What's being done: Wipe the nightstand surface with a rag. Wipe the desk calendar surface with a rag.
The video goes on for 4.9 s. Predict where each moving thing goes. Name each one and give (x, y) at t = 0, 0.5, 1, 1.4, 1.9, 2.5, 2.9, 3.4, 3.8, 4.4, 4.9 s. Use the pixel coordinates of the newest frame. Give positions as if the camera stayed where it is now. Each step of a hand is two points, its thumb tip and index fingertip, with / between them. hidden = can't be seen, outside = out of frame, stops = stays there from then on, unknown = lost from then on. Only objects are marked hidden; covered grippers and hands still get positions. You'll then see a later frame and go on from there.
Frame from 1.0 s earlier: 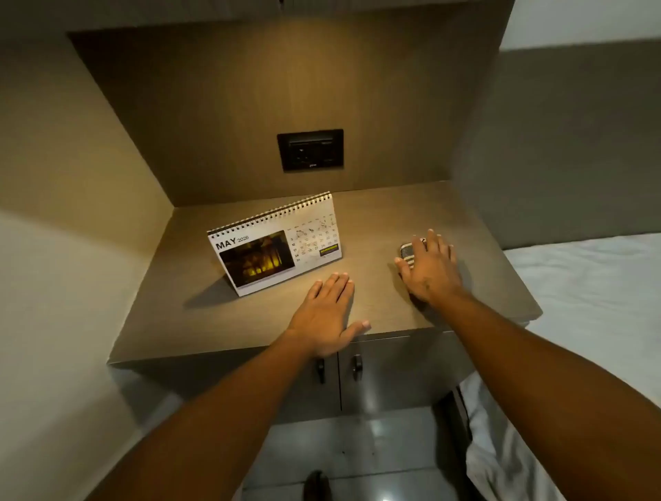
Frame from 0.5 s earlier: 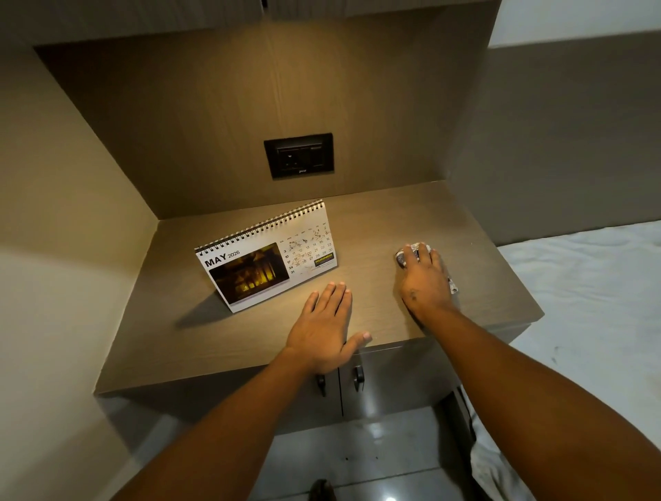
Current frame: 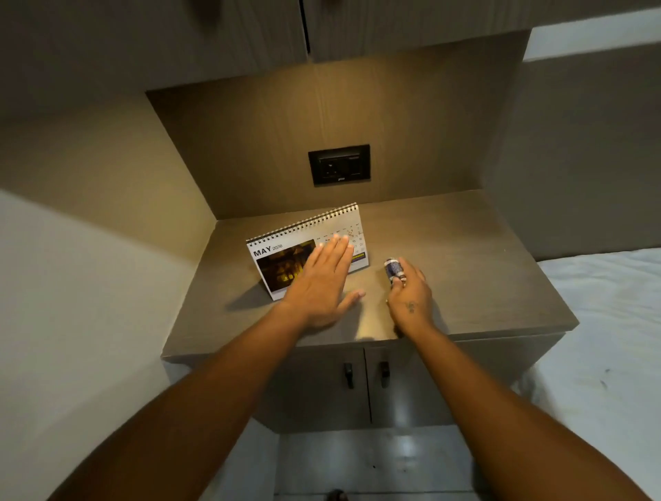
blue and white checkered rag: (396, 273) (331, 239) (302, 242) (293, 239) (327, 240) (311, 237) (288, 255) (290, 255) (291, 256) (292, 260) (303, 261)
left hand: (365, 288)/(351, 243) (309, 237)/(309, 200) (305, 231)/(312, 202) (305, 232)/(312, 203) (308, 240)/(318, 208) (304, 234)/(314, 204) stops
right hand: (400, 278)/(404, 258) (344, 245)/(363, 233) (314, 252)/(335, 238) (310, 250)/(331, 235) (342, 251)/(364, 240) (330, 245)/(349, 232) (304, 267)/(323, 251) (302, 266)/(322, 253) (305, 265)/(326, 254) (307, 269)/(325, 259) (331, 258)/(341, 247)

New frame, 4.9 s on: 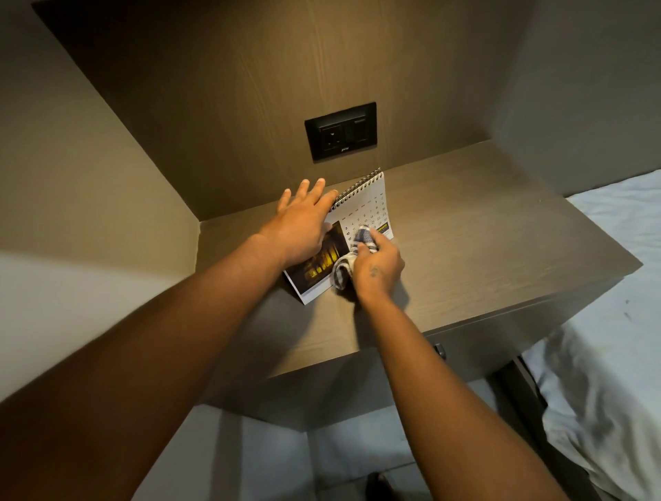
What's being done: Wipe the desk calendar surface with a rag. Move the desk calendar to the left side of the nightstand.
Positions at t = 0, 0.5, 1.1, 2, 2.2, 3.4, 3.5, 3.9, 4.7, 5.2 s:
white spiral-bound desk calendar: (337, 236) (337, 238) (336, 237) (336, 236) (336, 235) (337, 238) (335, 239) (265, 244) (247, 243) (247, 243)
blue and white checkered rag: (352, 256) (359, 253) (344, 267) (373, 234) (358, 238) (402, 273) (402, 273) (402, 273) (402, 252) (479, 231)
left hand: (326, 221)/(334, 184) (326, 224)/(335, 186) (325, 223)/(335, 185) (326, 224)/(334, 186) (324, 223)/(333, 184) (294, 218)/(249, 220) (287, 223)/(264, 245) (202, 213)/(193, 229) (361, 282)/(345, 255) (377, 282)/(349, 255)
right hand: (362, 245)/(369, 229) (373, 239)/(376, 227) (360, 251)/(354, 242) (386, 220)/(384, 207) (365, 229)/(380, 216) (381, 158)/(389, 179) (363, 158)/(373, 181) (293, 180)/(309, 204) (369, 259)/(390, 231) (468, 234)/(459, 226)

